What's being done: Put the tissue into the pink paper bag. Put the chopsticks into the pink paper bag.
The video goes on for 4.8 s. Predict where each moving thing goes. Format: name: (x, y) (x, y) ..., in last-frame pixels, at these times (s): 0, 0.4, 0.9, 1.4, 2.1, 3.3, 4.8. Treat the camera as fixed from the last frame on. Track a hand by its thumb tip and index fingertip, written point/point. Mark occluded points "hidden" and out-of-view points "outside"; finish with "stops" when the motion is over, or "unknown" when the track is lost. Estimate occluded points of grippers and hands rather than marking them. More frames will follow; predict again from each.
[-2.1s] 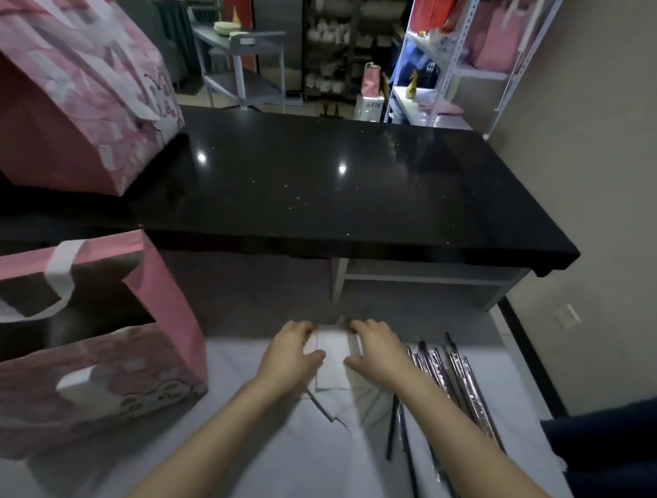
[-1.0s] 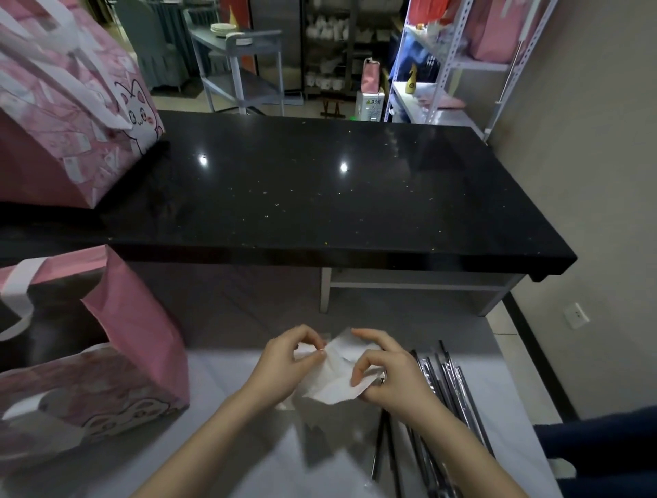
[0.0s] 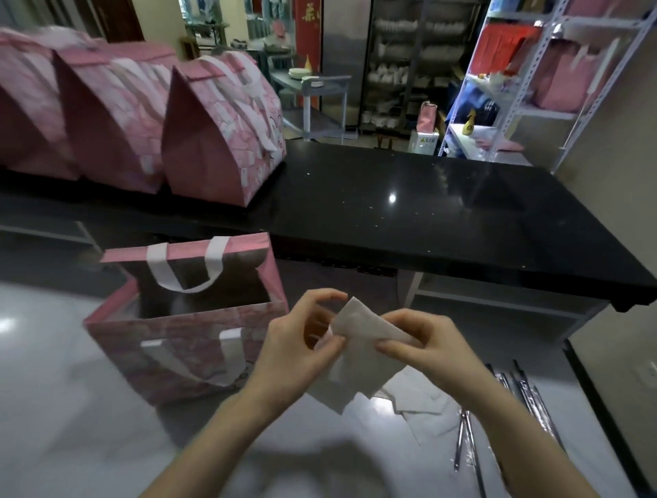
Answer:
white tissue: (356, 354) (228, 232) (193, 320) (196, 319) (196, 311) stops
pink paper bag with white handles: (190, 327) (190, 327) (215, 338) (223, 338) (236, 331) stops
left hand: (352, 338)/(349, 298) (149, 286)/(148, 246) (132, 357)/(133, 244) (129, 326)/(129, 232) (413, 386)/(427, 377) (503, 440)/(511, 422) (167, 301)/(178, 246)
right hand: (374, 345)/(370, 328) (257, 208)/(247, 202) (188, 295)/(178, 297) (193, 292)/(193, 276) (463, 418)/(464, 404) (531, 459)/(529, 451) (270, 285)/(257, 281)

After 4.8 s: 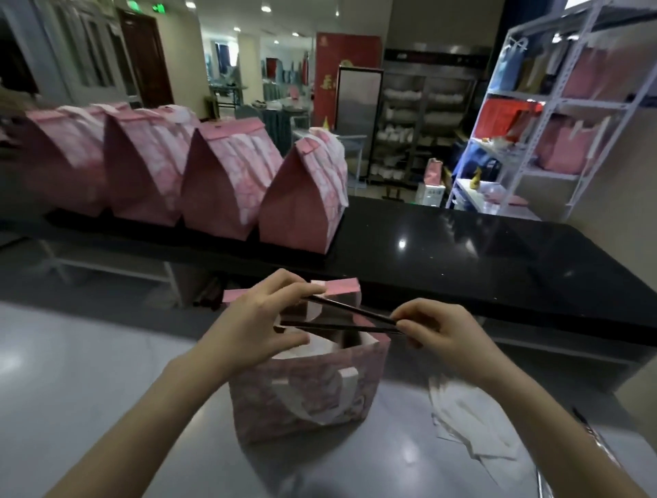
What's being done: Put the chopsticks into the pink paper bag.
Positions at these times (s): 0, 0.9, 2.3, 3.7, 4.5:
black wrapped chopsticks: (349, 317) (292, 338) hidden hidden hidden
left hand: (311, 337)/(324, 291) (255, 343)/(258, 306) (247, 325)/(249, 315) (248, 344)/(247, 337) (298, 327)/(297, 307)
right hand: (398, 325)/(390, 321) (322, 338)/(306, 331) (349, 354)/(326, 301) (346, 331)/(345, 312) (330, 308)/(317, 295)

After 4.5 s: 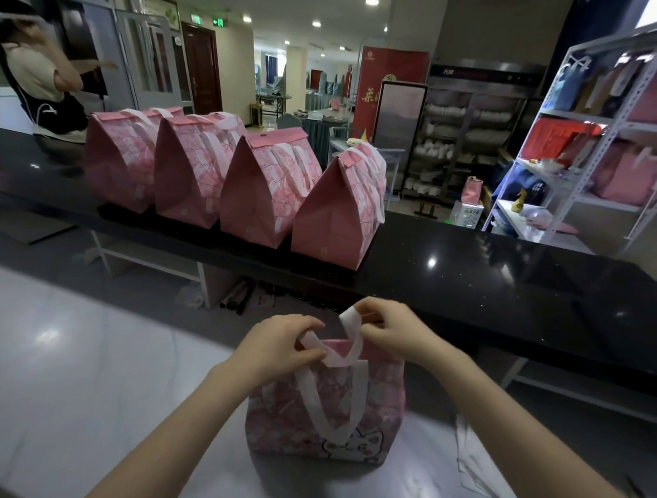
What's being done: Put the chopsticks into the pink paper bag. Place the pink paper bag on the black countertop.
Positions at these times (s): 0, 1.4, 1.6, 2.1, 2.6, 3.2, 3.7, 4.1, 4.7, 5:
pink paper bag with white handles: (326, 400) (296, 411) (293, 404) (284, 395) (231, 470) outside outside outside outside outside
left hand: (325, 348)/(326, 326) (255, 403)/(260, 400) (223, 398)/(244, 392) (232, 473)/(235, 402) outside/(167, 493) outside outside outside outside outside
right hand: (360, 331)/(347, 315) (347, 352)/(358, 317) (351, 414)/(364, 384) outside/(307, 418) outside outside outside outside outside (6, 184)/(19, 144)

